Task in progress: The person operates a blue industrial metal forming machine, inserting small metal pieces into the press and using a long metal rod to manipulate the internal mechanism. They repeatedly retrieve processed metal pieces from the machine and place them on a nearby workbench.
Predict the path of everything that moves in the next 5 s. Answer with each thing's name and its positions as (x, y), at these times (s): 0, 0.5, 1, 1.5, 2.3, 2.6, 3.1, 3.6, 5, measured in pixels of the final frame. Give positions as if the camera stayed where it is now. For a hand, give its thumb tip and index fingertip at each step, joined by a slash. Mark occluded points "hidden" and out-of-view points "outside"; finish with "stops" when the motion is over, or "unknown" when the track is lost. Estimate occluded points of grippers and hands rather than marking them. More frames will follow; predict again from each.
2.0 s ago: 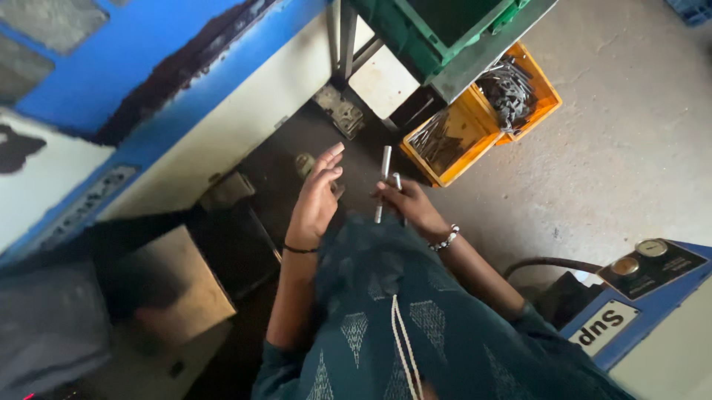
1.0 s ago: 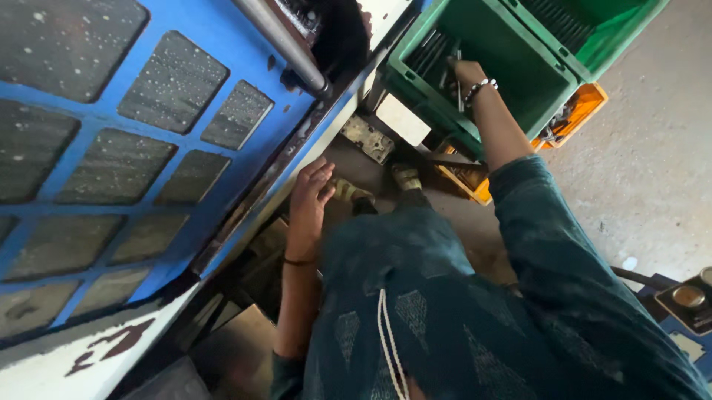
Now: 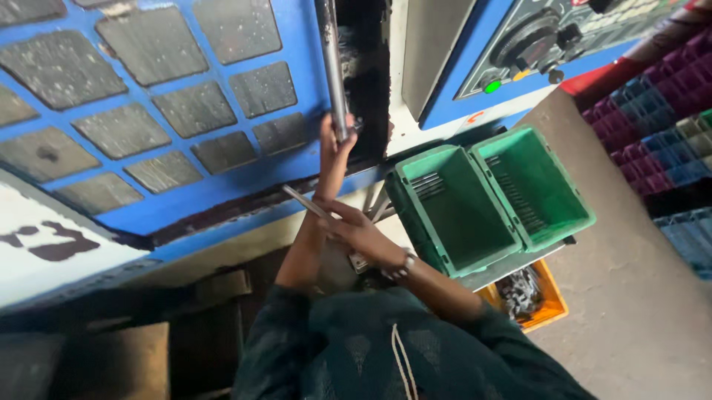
blue sliding machine door with windows: (178, 106) (166, 86) (155, 117) (154, 111) (155, 109) (162, 111) (151, 110) (154, 115) (184, 126)
short steel rod: (308, 203) (255, 183) (273, 190) (278, 200) (268, 181) (269, 190) (281, 191) (283, 184) (304, 206)
left hand: (352, 140)/(341, 121) (357, 133)/(351, 119) (352, 130)/(340, 118) (347, 126)/(331, 113) (355, 129)/(341, 117) (355, 130)/(337, 117) (345, 129)/(321, 117) (344, 127)/(322, 117) (348, 127)/(328, 116)
right hand: (324, 223)/(314, 212) (263, 190)/(270, 189) (278, 198)/(283, 192) (287, 207)/(290, 199) (276, 194)/(280, 185) (277, 198)/(280, 189) (284, 197)/(295, 197) (286, 186)/(301, 192) (302, 216)/(299, 209)

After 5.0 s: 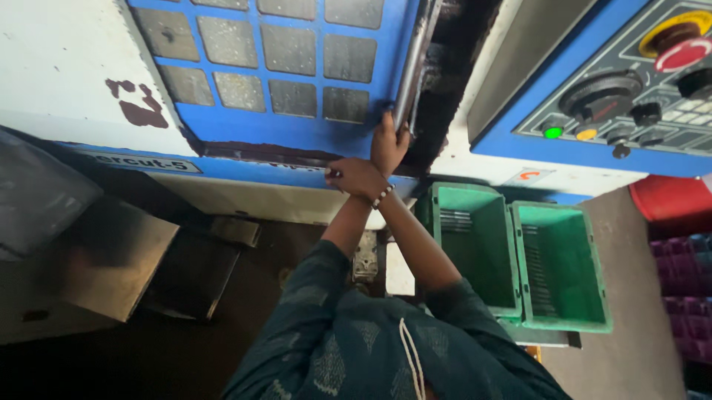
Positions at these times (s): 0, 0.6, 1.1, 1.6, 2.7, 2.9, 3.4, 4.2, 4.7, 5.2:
blue sliding machine door with windows: (273, 61) (278, 105) (284, 108) (285, 109) (286, 104) (289, 114) (307, 131) (306, 119) (298, 111) (274, 98)
short steel rod: (335, 174) (330, 178) (329, 179) (331, 178) (331, 183) (332, 181) (335, 175) (354, 165) (350, 143) (324, 136)
left hand: (406, 125)/(394, 109) (406, 126)/(390, 107) (404, 128)/(389, 112) (406, 127)/(391, 114) (400, 124)/(391, 118) (400, 124)/(388, 117) (403, 127)/(397, 126) (430, 142)/(417, 122) (434, 151)/(423, 125) (395, 142)/(379, 117)
right hand: (329, 181)/(330, 176) (329, 184)/(331, 180) (329, 191)/(331, 183) (330, 189)/(331, 181) (331, 192)/(334, 184) (333, 186)/(334, 182) (334, 183)/(339, 179) (365, 142)/(363, 142) (352, 122)/(349, 126) (355, 114)/(351, 107)

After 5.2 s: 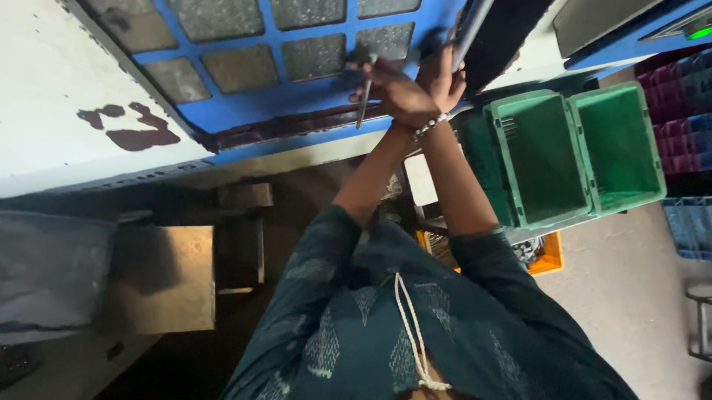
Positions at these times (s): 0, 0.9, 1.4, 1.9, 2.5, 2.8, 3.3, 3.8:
blue sliding machine door with windows: (278, 56) outside outside (138, 28) (172, 54) (224, 34) outside outside
short steel rod: (366, 92) (242, 137) (279, 135) (339, 132) (350, 129) (325, 128) (351, 103) (327, 101)
left hand: (445, 71)/(424, 46) (376, 95)/(368, 82) (349, 103)/(340, 97) (279, 100)/(272, 103) (267, 89)/(264, 101) (347, 92)/(337, 98) (416, 70)/(400, 65) (396, 68)/(382, 55)
right hand: (404, 55)/(389, 43) (255, 131)/(245, 134) (266, 134)/(263, 141) (327, 97)/(315, 129) (337, 97)/(330, 140) (314, 91)/(300, 130) (350, 74)/(340, 91) (318, 87)/(318, 104)

